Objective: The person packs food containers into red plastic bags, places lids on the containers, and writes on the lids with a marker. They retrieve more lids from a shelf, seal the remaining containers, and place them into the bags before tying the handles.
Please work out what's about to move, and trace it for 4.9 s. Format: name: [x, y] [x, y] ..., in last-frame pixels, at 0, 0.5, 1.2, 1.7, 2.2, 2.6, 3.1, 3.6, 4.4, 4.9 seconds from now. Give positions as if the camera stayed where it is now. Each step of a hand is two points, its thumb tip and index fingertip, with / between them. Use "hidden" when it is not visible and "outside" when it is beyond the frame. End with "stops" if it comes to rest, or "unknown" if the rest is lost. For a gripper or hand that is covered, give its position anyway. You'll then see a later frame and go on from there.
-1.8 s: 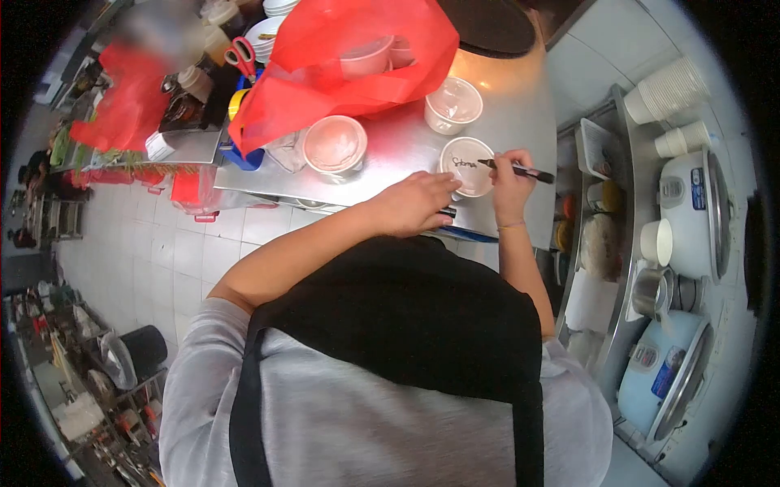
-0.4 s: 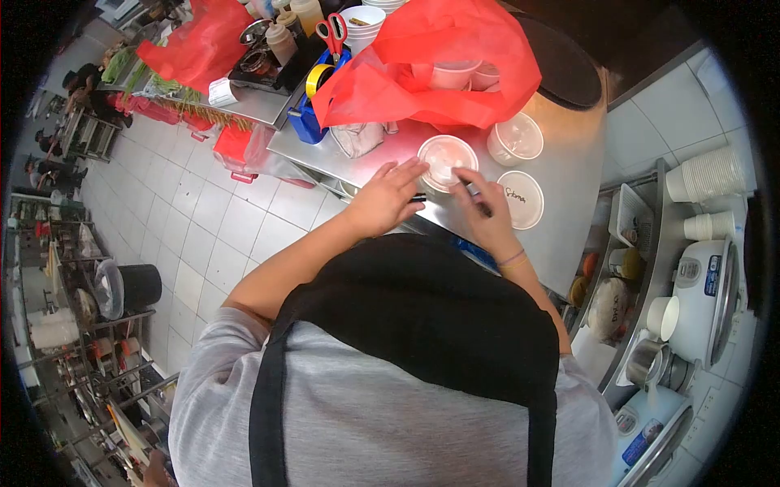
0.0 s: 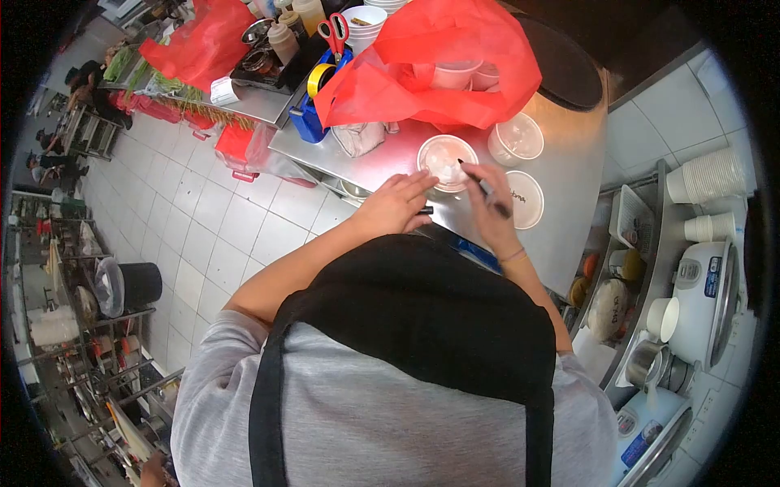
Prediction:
black marker: [486, 190] [467, 157] [467, 156] [472, 156] [475, 154] [479, 154] [515, 147] [545, 161] [552, 162] [552, 165]
black marker cap: [425, 211] [418, 200] [430, 218] [430, 217] [430, 218] [430, 218] [431, 217] [500, 174] [519, 190] [519, 190]
left hand: [426, 225]/[418, 209] [419, 213]/[413, 195] [430, 231]/[420, 214] [431, 231]/[420, 214] [430, 231]/[419, 215] [431, 232]/[418, 216] [432, 229]/[422, 212] [499, 184]/[499, 165] [521, 200]/[512, 180] [521, 200]/[512, 180]
right hand: [466, 186]/[465, 172] [457, 146]/[456, 149] [446, 154]/[453, 158] [452, 150]/[458, 156] [460, 147]/[463, 152] [466, 147]/[468, 152] [502, 136]/[500, 140] [536, 152]/[541, 146] [542, 151]/[543, 154] [542, 152]/[544, 155]

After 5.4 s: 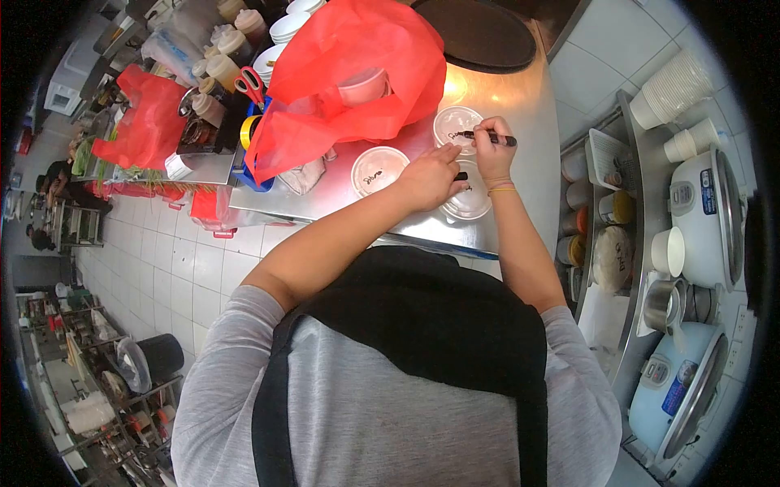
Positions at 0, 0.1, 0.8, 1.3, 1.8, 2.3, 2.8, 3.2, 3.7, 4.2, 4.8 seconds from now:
black marker: [487, 138] [489, 138] [493, 135] [516, 143] [475, 176] [295, 196] [244, 107] hidden hidden hidden hidden
black marker cap: [461, 177] [461, 177] [460, 177] [447, 150] [429, 185] [251, 215] hidden hidden hidden hidden hidden
white lidded food tub: [379, 172] [379, 172] [379, 172] [379, 172] [379, 172] [379, 172] [379, 172] [379, 172] [382, 176] [315, 33] [324, 34]
red plastic bag: [351, 80] [351, 80] [351, 80] [351, 80] [351, 80] [351, 80] [351, 80] [351, 80] [329, 87] [321, 94] [310, 83]
left hand: [464, 186]/[452, 167] [464, 186]/[452, 167] [464, 186]/[452, 166] [452, 161]/[453, 151] [437, 194]/[432, 188] [255, 204]/[276, 169] [134, 185]/[138, 170] [199, 119]/[187, 96] outside outside outside
right hand: [477, 128]/[479, 132] [477, 128]/[480, 131] [483, 125]/[485, 128] [511, 127]/[509, 130] [479, 167]/[492, 165] [314, 189]/[331, 174] [235, 93]/[235, 90] [193, 117]/[197, 104] [399, 190]/[401, 203] [353, 18]/[359, 35] outside

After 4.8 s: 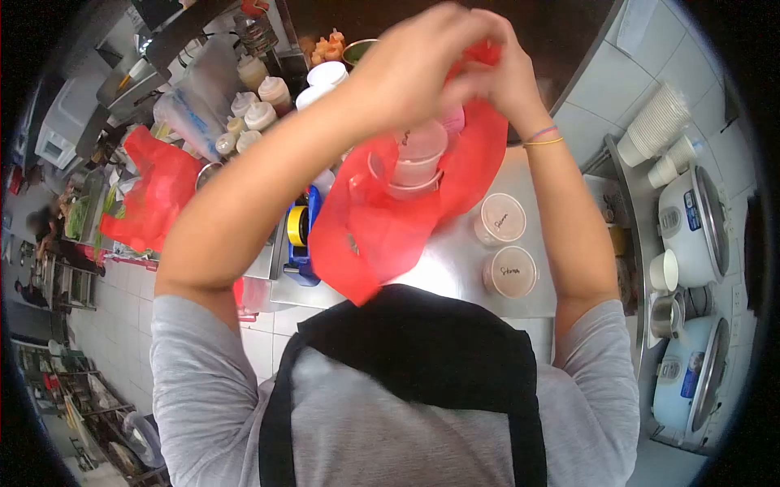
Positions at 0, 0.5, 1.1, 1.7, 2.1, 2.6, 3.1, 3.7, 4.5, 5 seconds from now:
white lidded food tub: [512, 272] [512, 272] [512, 272] [512, 272] [512, 272] [512, 272] [512, 272] [473, 275] [189, 381] [141, 334]
white lidded food tub: [501, 219] [501, 219] [501, 219] [501, 219] [501, 219] [501, 219] [501, 219] [503, 220] [483, 213] [134, 174]
red plastic bag: [402, 195] [423, 160] [420, 147] [448, 98] [505, 54] [514, 77] [512, 65] stops
left hand: [478, 82]/[496, 38] [332, 272]/[370, 233] [415, 56]/[417, 26] [246, 222]/[234, 200] [273, 211]/[266, 188] [311, 193]/[305, 176] [498, 268]/[487, 247] [448, 260]/[456, 254] [170, 392]/[182, 377] [128, 345]/[139, 330]
right hand: [466, 51]/[483, 19] [512, 29]/[487, 2] [393, 76]/[372, 22] outside outside outside [573, 247]/[568, 230] [501, 262]/[497, 245] [504, 210]/[502, 213] [132, 148]/[136, 148]

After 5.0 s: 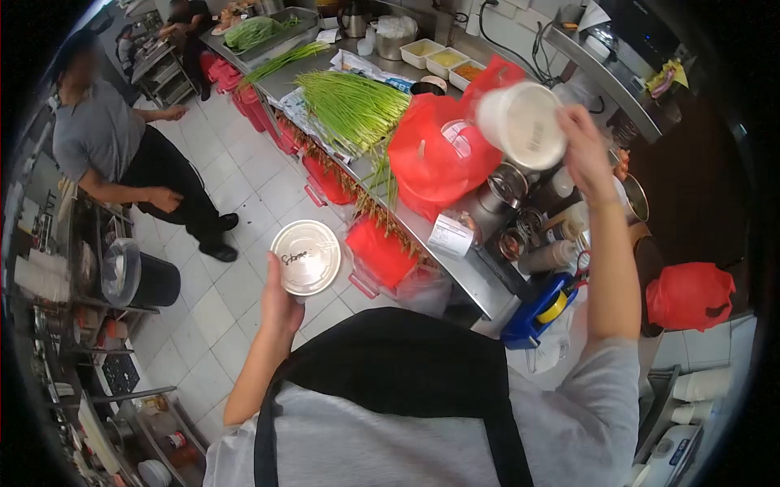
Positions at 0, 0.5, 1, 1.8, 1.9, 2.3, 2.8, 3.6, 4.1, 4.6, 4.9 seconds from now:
white lidded food tub: [305, 258] [285, 165] [364, 154] [310, 125] [327, 132] [424, 185] [438, 180] stops
white lidded food tub: [524, 124] [437, 134] [431, 119] hidden hidden hidden hidden hidden hidden hidden hidden
red plastic bag: [445, 149] [445, 149] [443, 141] [461, 77] [487, 71] [674, 299] [662, 355] [654, 341] stops
left hand: [269, 253]/[295, 244] [251, 155]/[277, 154] [352, 110]/[380, 135] [287, 106]/[310, 113] [306, 115]/[324, 120] [408, 160]/[412, 165] [387, 149]/[387, 144] [346, 110]/[350, 108] [318, 82]/[328, 82] [306, 82]/[317, 81] [310, 85]/[321, 83]
right hand: [561, 111]/[555, 113] [456, 120]/[458, 112] [466, 91]/[466, 72] [574, 22]/outside [646, 14]/outside unknown

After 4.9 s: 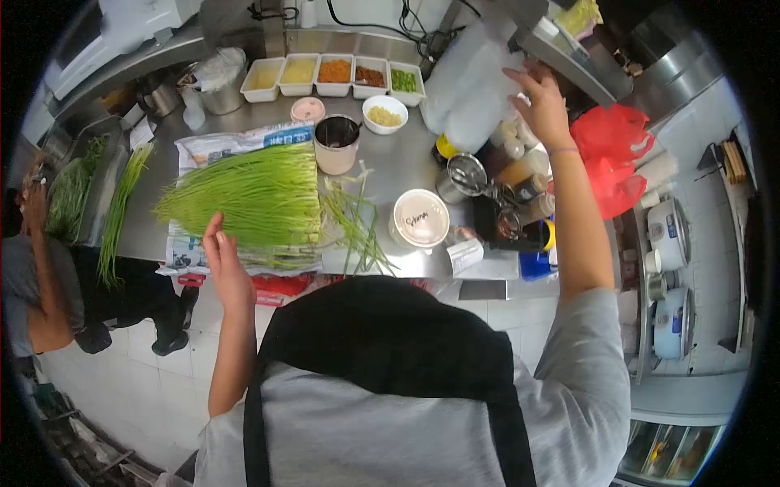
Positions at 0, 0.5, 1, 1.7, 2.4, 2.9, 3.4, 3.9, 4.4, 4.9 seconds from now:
red plastic bag: hidden hidden hidden [372, 295] [378, 296] [427, 355] [453, 325] [453, 367] [434, 408] [493, 399]
left hand: [215, 233]/[217, 216] [238, 236]/[237, 217] [270, 281]/[270, 274] [359, 320]/[364, 306] [362, 307]/[360, 305] [425, 358]/[431, 352] [361, 414]/[368, 332] [460, 411]/[482, 399] [375, 413]/[422, 415] [488, 406]/[488, 390]
right hand: [520, 93]/[512, 68] [531, 80]/[528, 71] [511, 118]/[540, 89] [466, 357]/[463, 345] [496, 413]/[495, 406] [418, 341]/[412, 319] [536, 318]/[526, 294] [477, 380]/[506, 343] [447, 416]/[457, 409] [495, 403]/[503, 397]

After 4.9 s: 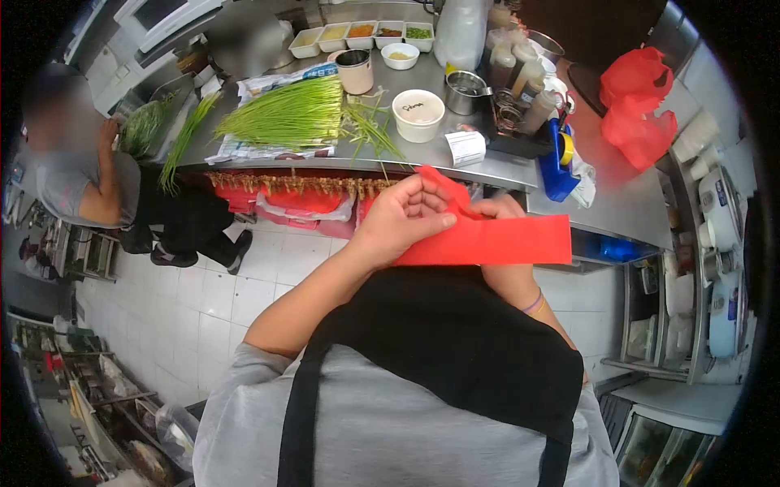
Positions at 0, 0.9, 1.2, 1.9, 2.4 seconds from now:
red plastic bag: [469, 234] [427, 237] [413, 241] [368, 204] [346, 202]
left hand: [450, 216]/[449, 196] [419, 201]/[420, 199] [408, 197]/[406, 202] [446, 184]/[433, 174] [408, 214]/[398, 191]
right hand: [466, 225]/[470, 208] [437, 193]/[445, 186] [447, 209]/[455, 207] [438, 210]/[449, 188] [412, 199]/[417, 192]

